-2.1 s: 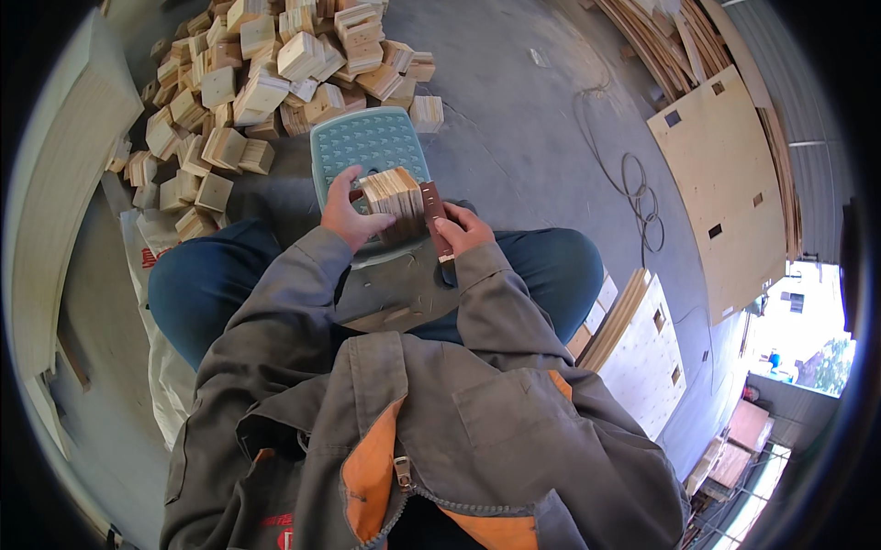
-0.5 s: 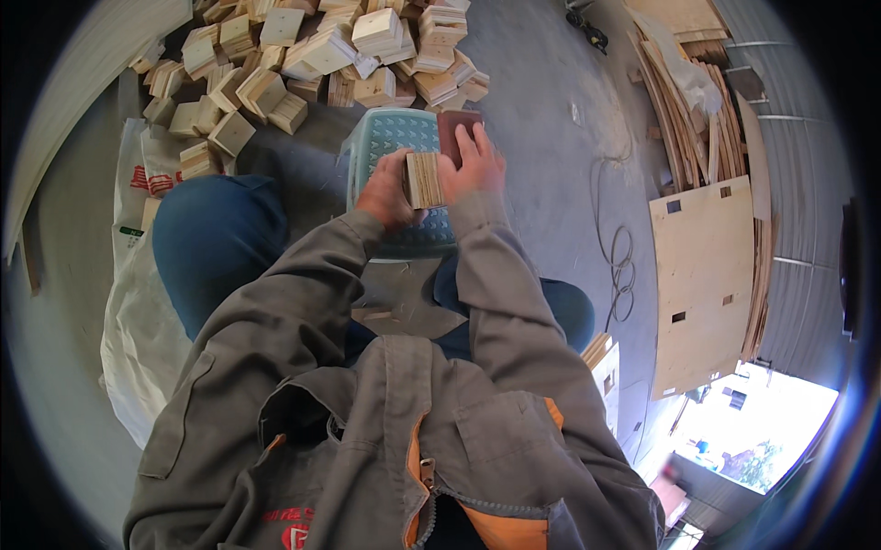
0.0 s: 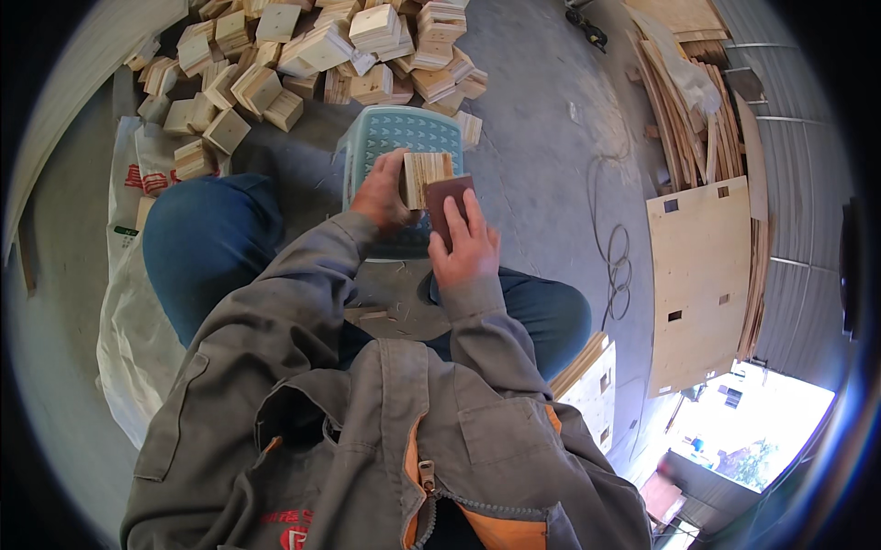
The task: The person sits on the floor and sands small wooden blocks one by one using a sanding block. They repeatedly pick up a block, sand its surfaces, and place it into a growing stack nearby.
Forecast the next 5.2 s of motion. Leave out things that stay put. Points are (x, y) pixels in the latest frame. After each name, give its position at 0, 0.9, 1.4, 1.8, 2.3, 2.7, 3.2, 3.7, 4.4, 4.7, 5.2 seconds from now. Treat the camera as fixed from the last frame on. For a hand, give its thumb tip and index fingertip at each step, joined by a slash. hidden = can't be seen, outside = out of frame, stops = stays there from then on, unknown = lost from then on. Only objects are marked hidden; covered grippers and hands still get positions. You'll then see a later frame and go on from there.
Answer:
reddish-brown sanding block: (450, 209) (454, 235) (458, 233) (471, 236) (454, 128) (436, 206) (438, 127) (440, 221) (457, 134) (454, 224) (456, 139)
right hand: (434, 237)/(445, 199) (437, 266)/(448, 228) (443, 261)/(457, 225) (457, 265)/(474, 229) (438, 150)/(450, 121) (424, 238)/(434, 201) (427, 152)/(439, 122) (428, 255)/(438, 217) (440, 160)/(452, 129) (440, 252)/(452, 216) (454, 147)/(463, 124)

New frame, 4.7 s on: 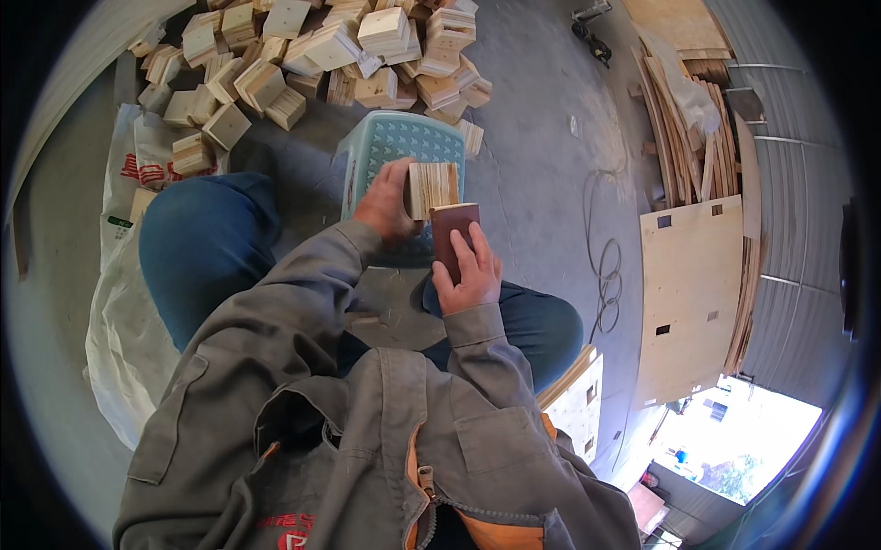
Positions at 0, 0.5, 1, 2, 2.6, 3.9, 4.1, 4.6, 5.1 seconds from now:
reddish-brown sanding block: (456, 238) (463, 152) (472, 244) (458, 247) (465, 239) (459, 213) (495, 177) (493, 188) (498, 201)
right hand: (440, 265)/(454, 230) (459, 160)/(470, 137) (480, 246)/(477, 226) (471, 239)/(466, 223) (470, 238)/(469, 223) (444, 244)/(459, 213) (469, 202)/(492, 173) (471, 210)/(490, 183) (471, 221)/(492, 196)

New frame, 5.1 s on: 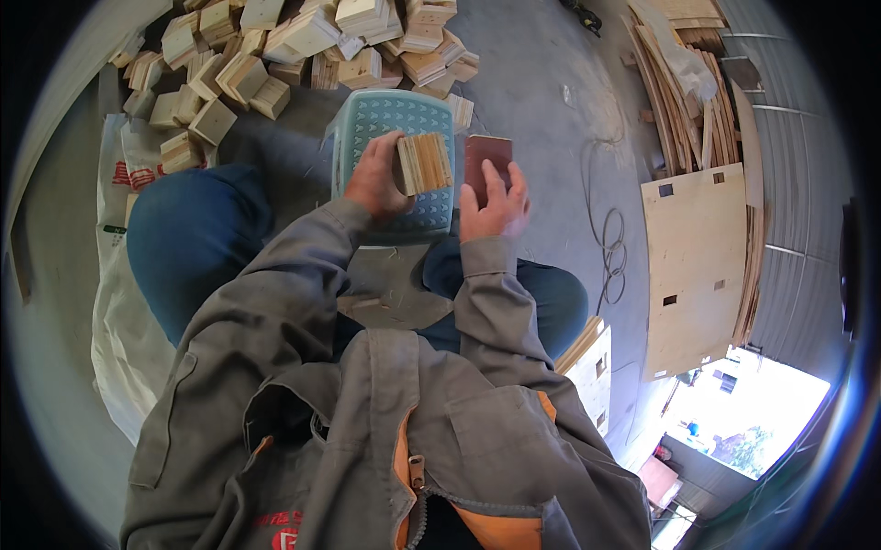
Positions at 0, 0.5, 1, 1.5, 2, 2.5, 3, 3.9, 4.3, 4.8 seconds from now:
reddish-brown sanding block: (487, 168) (475, 176) (472, 179) (485, 180) (484, 181) (492, 184) (462, 176) (425, 188) (444, 139) (433, 198)
right hand: (461, 191)/(480, 164) (452, 198)/(469, 171) (448, 203)/(466, 175) (460, 205)/(481, 177) (460, 203)/(482, 176) (469, 203)/(491, 178) (442, 203)/(458, 174) (415, 221)/(427, 186) (428, 168)/(444, 138) (422, 233)/(430, 196)

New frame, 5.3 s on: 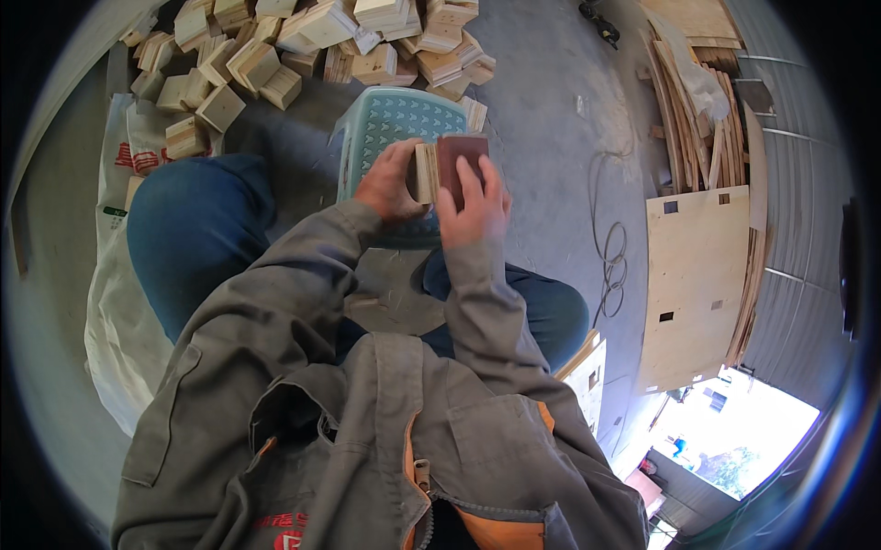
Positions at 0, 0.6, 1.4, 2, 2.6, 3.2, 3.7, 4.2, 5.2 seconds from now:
layered plywood block: (427, 173) (438, 173) (427, 172) (441, 164) (439, 151) (430, 175) (444, 167) (442, 176) (449, 164)
reddish-brown sanding block: (463, 168) (484, 135) (465, 134) (447, 210) (447, 185) (453, 117) (461, 215) (480, 150) (477, 247)
left hand: (425, 200)/(418, 140) (427, 200)/(421, 142) (425, 201)/(419, 143) (435, 202)/(422, 144) (435, 199)/(425, 144) (433, 204)/(424, 143) (432, 202)/(423, 145) (427, 202)/(425, 146) (428, 197)/(437, 136)
right hand: (442, 194)/(459, 162) (471, 154)/(491, 130) (449, 159)/(464, 129) (433, 246)/(446, 210) (431, 213)/(444, 179) (443, 139)/(456, 112) (445, 243)/(462, 209) (470, 165)/(489, 140) (465, 264)/(496, 236)

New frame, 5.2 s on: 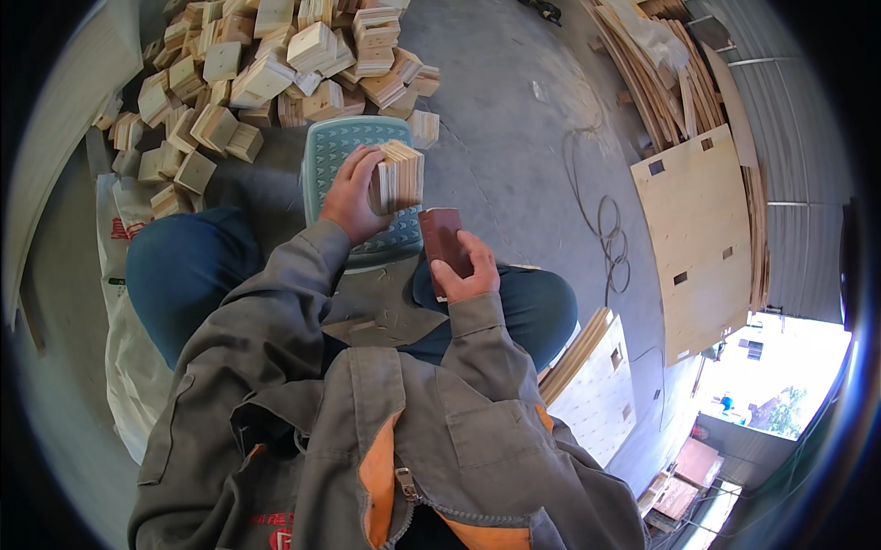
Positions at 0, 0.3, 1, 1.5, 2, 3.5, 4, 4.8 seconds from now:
layered plywood block: (398, 176) (395, 179) (384, 184) (386, 187) (394, 183) (392, 174) (377, 191) (383, 188)
reddish-brown sanding block: (443, 247) (444, 242) (410, 233) (412, 141) (415, 228) (396, 217) (389, 148) (409, 193)
left hand: (387, 211)/(379, 153) (381, 227)/(388, 175) (380, 219)/(364, 155) (385, 218)/(372, 163) stops
right hand: (435, 267)/(460, 234) (436, 260)/(462, 229) (400, 268)/(417, 229) (399, 167)/(413, 135) (404, 256)/(413, 220) (390, 245)/(395, 204) (382, 172)/(388, 139) (403, 219)/(409, 181)

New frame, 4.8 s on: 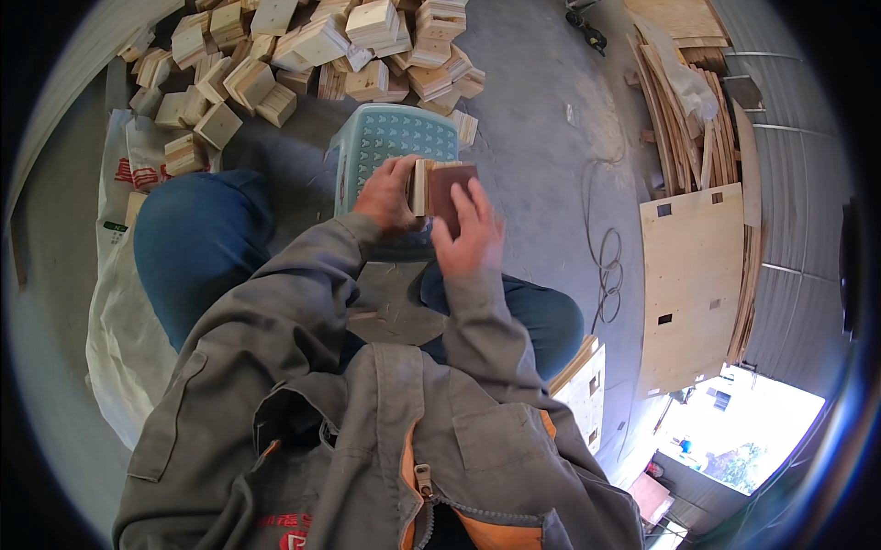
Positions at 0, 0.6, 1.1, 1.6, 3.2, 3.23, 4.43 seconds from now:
layered plywood block: (423, 186) (436, 183) (426, 187) (438, 183) (436, 189) (437, 189) (443, 190)
reddish-brown sanding block: (453, 198) (463, 226) (464, 174) (458, 226) (474, 163) (475, 169) (472, 241)
right hand: (441, 222)/(456, 186) (444, 248)/(463, 213) (451, 198)/(466, 165) (443, 254)/(460, 216) (467, 185)/(486, 156) (467, 190)/(487, 162) (478, 241)/(483, 219)

